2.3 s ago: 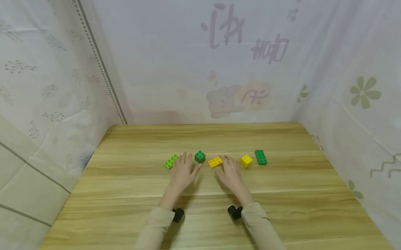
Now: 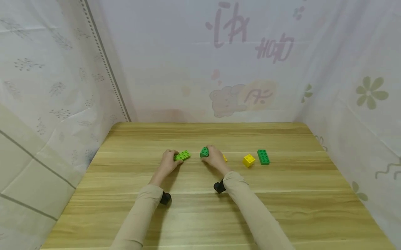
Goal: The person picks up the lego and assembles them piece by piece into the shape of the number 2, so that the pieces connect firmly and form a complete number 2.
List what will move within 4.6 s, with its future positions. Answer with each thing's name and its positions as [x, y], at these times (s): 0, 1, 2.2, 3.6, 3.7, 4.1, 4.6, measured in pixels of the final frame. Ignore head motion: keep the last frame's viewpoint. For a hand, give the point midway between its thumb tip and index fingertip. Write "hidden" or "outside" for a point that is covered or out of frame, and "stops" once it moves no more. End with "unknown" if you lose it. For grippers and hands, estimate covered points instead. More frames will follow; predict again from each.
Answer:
lime green flat lego plate: [182, 156] [206, 152] [204, 152] hidden hidden hidden hidden
green square lego brick: [204, 152] [215, 147] [210, 145] [205, 147] stops
left hand: [175, 158] [199, 153] stops
right hand: [198, 154] [209, 149] [203, 148] [198, 150] stops

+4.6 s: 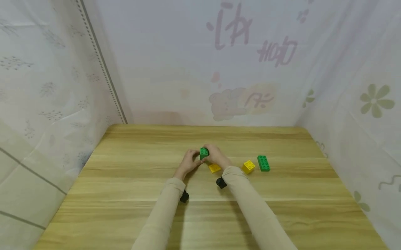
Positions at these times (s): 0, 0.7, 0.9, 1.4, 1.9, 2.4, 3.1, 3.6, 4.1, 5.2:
yellow flat lego plate: [214, 168] [214, 168] [214, 168] [214, 168] [214, 168] [214, 168] [217, 166] [218, 166] [217, 155] [209, 149]
right hand: [197, 156] [197, 156] [198, 155] [198, 152] [208, 148] [211, 163] [210, 168] [210, 167] [210, 156] [201, 150]

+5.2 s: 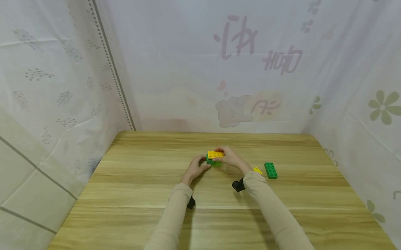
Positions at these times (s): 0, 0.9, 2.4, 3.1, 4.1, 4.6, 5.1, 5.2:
right hand: [208, 156] [206, 156] [207, 158] [207, 157] [212, 151] [232, 157] [247, 168] [248, 169]

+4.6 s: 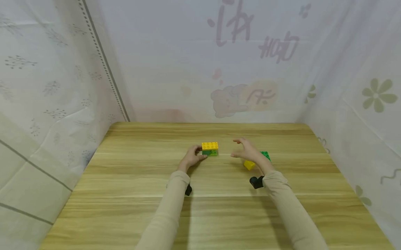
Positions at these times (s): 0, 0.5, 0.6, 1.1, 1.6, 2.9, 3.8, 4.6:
yellow square lego brick: [249, 165] [249, 165] [249, 161] [249, 161] [250, 157] [240, 142] [233, 140] [226, 138]
right hand: [227, 148] [242, 159] [242, 160] [245, 163] [245, 158] [234, 142] [227, 141] [218, 140]

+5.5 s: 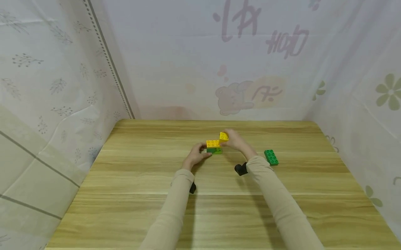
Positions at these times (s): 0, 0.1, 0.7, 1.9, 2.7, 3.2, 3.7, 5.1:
right hand: [216, 140] [215, 140] [211, 142] [212, 141] [232, 143] [260, 149] [266, 155] [267, 157]

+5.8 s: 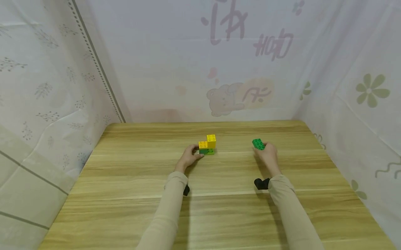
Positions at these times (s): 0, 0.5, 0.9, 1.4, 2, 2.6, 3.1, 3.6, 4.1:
dark green flat lego plate: [259, 144] [254, 139] [251, 137] [248, 137] [244, 136] [239, 133] [234, 133] [230, 132] [226, 131]
right hand: [255, 146] [251, 141] [248, 140] [244, 139] [240, 137] [235, 136] [230, 134] [225, 133] [222, 132]

